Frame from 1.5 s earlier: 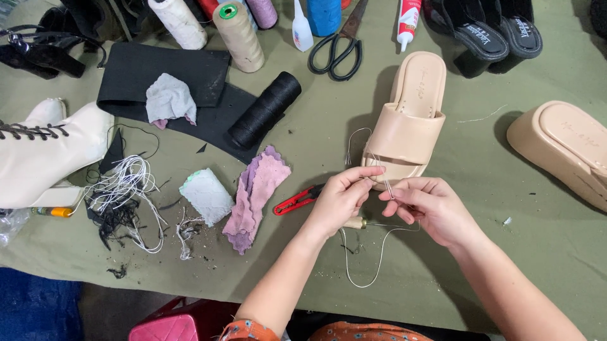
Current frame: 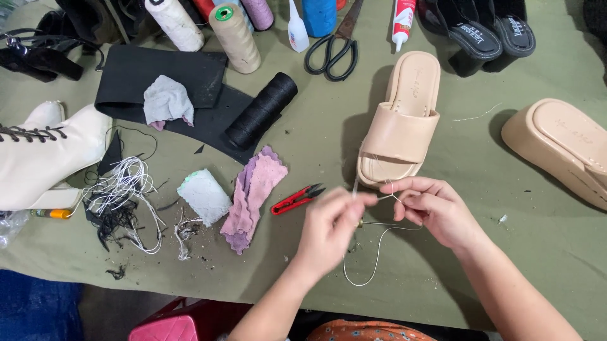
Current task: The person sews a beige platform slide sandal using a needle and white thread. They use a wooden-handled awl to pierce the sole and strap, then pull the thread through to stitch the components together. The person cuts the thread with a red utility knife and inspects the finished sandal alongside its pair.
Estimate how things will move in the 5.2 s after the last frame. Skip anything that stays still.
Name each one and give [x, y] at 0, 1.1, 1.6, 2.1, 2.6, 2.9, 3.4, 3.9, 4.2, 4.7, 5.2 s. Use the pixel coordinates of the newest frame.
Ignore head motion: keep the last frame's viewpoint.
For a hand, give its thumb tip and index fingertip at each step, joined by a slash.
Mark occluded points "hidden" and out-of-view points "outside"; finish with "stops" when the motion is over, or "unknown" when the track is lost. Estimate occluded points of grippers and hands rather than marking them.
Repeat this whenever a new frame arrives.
white sewing thread: [379, 244] [384, 249] [384, 245] [382, 245] [384, 245] [384, 244] [357, 186] [325, 157] [327, 162] [336, 170] [394, 178]
left hand: [358, 200]/[375, 198] [351, 192]/[364, 182] [368, 198]/[384, 191] [366, 201]/[376, 192] [382, 196]/[384, 184] [381, 199]/[384, 193] [310, 189]/[308, 195] [207, 130]/[203, 138] [211, 131]/[206, 134] [249, 152]/[252, 148] [340, 190]/[336, 208]
right hand: [408, 203]/[384, 190] [396, 203]/[396, 183] [411, 184]/[398, 165] [408, 203]/[394, 167] [394, 203]/[412, 146] [389, 210]/[437, 148] [383, 196]/[384, 182] [395, 185]/[398, 175] [411, 173]/[407, 173] [426, 178]/[426, 187] [466, 165]/[459, 179]

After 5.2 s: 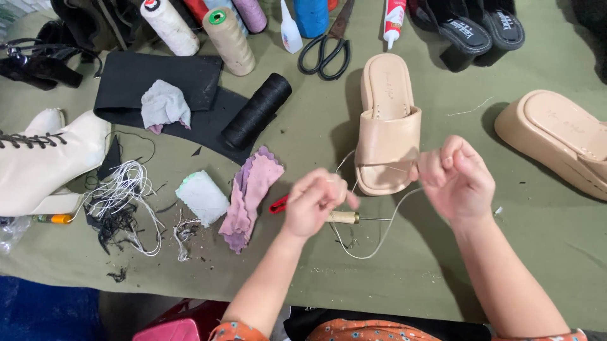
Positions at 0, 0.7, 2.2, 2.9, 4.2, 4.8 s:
beige platform slide sandal: [388, 125] [386, 132] [389, 134] stops
white sewing thread: [384, 170] [382, 173] [381, 208] [373, 261] [375, 223] [331, 193]
left hand: [331, 183]/[328, 202] [337, 176]/[338, 189] [366, 196]/[360, 193] [362, 204]/[360, 204] [393, 320]/[389, 322] [394, 269]/[420, 244]
right hand: [453, 155]/[448, 169] [459, 134]/[454, 145] [388, 189]/[365, 184] [379, 196]/[360, 189] [377, 186]/[382, 201] [374, 186]/[372, 191]

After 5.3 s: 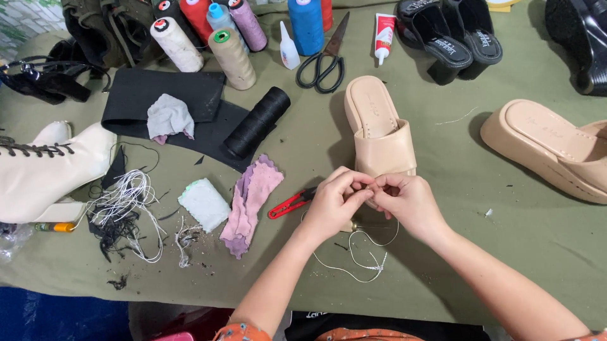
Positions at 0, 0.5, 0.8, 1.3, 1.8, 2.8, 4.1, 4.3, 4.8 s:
white sewing thread: [365, 248] [364, 250] [365, 250] [364, 248] [369, 249] [423, 191] [421, 178] [315, 241] [362, 248]
left hand: [371, 193]/[371, 180] [369, 191]/[367, 189] [360, 193]/[360, 193] [368, 189]/[364, 191] [375, 196]/[372, 194] [372, 189]/[366, 195] [302, 188]/[318, 182] [297, 187]/[309, 190] outside/[372, 328]
right hand: [375, 197]/[371, 196] [379, 194]/[372, 193] [381, 192]/[370, 192] [373, 195]/[366, 189] [377, 197]/[371, 194] [470, 192]/[462, 206] [519, 154]/[520, 168] [521, 186]/[509, 215] [358, 179]/[350, 136]

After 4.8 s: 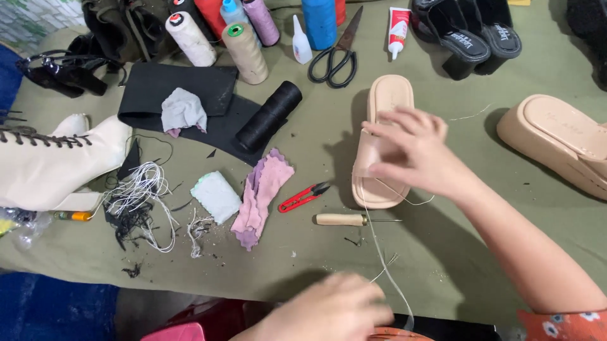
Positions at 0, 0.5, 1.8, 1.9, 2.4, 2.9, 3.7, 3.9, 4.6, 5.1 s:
beige platform slide sandal: [383, 142] [416, 149] [397, 143] [396, 144] [415, 137] [415, 137] [414, 140] stops
white sewing thread: [375, 242] [389, 245] [389, 245] [389, 245] [389, 245] [384, 252] [386, 258] [389, 258] [391, 254] [388, 252]
red thread snips: [303, 197] [303, 197] [326, 184] [325, 185] [323, 185] [375, 198] [382, 180] [386, 179] [388, 177] [361, 175]
left hand: [372, 334]/[383, 322] [323, 206]/[332, 190] [318, 192]/[316, 176] [319, 192]/[316, 177] [316, 194]/[315, 179] [373, 207]/[363, 213] [373, 178]/[373, 200] [374, 177]/[374, 198] [374, 180]/[374, 198] [358, 192]/[352, 188]
right hand: [371, 172]/[364, 129] [401, 135]/[394, 108] [365, 128]/[364, 112] [364, 129]/[363, 113] [429, 154]/[426, 147] [398, 191]/[405, 185] [403, 187]/[405, 194] [401, 187]/[404, 194] [407, 197]/[407, 206] [396, 212]/[377, 208]

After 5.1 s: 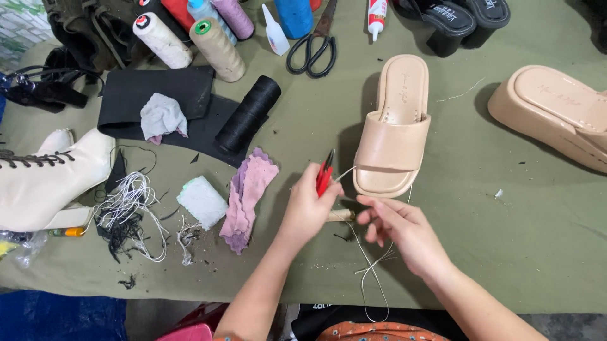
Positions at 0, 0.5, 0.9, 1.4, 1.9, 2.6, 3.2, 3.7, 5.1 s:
beige platform slide sandal: [393, 128] [393, 128] [393, 128] [393, 128] [393, 128] [393, 128] [393, 128] [393, 128] [413, 75]
white sewing thread: [363, 251] [354, 223] [354, 220] [353, 220] [350, 220] [370, 211] [458, 198] [388, 244] hidden
red thread snips: [325, 173] [329, 194] [350, 173] hidden hidden [291, 240] [283, 240] [333, 242] [298, 147]
left hand: [336, 187]/[331, 183] [333, 196]/[330, 209] [347, 170]/[341, 196] [355, 165]/[342, 189] [355, 167]/[341, 194] [305, 243]/[304, 241] [293, 241]/[300, 244] [348, 247]/[368, 228] [297, 156]/[294, 134]
right hand: [377, 205]/[360, 201] [378, 189]/[361, 198] [379, 195]/[368, 214] [375, 197]/[370, 219] [359, 225]/[365, 250] [405, 207]/[399, 199] [517, 212]/[510, 211] [379, 231]/[380, 239] outside

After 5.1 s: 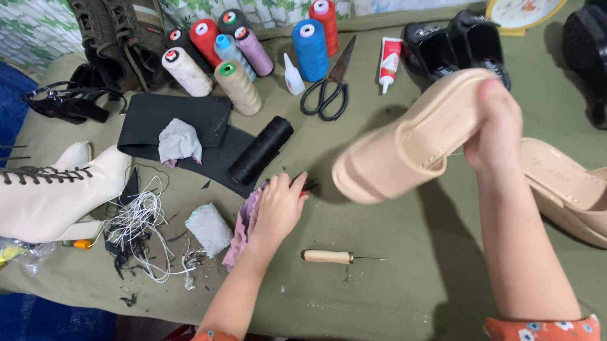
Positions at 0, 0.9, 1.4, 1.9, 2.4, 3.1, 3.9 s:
beige platform slide sandal: [417, 137] [401, 204] [385, 212] [385, 211] [388, 211] [403, 220] [411, 221]
red thread snips: [305, 189] [287, 193] stops
wooden-handled awl: [336, 257] [336, 257] [336, 257] [336, 257] [336, 257] [336, 257] [378, 247]
left hand: [303, 196]/[303, 175] [373, 130]/[395, 125] [381, 146]/[392, 140] [390, 155]/[393, 141] [404, 158]/[405, 141] [397, 141]/[408, 117] [375, 253]/[382, 224]
right hand: [486, 85]/[476, 83] [414, 185]/[407, 133] [396, 203]/[397, 163] [405, 200]/[400, 164] [414, 201]/[413, 168] [408, 161]/[416, 116] [437, 163]/[433, 151]

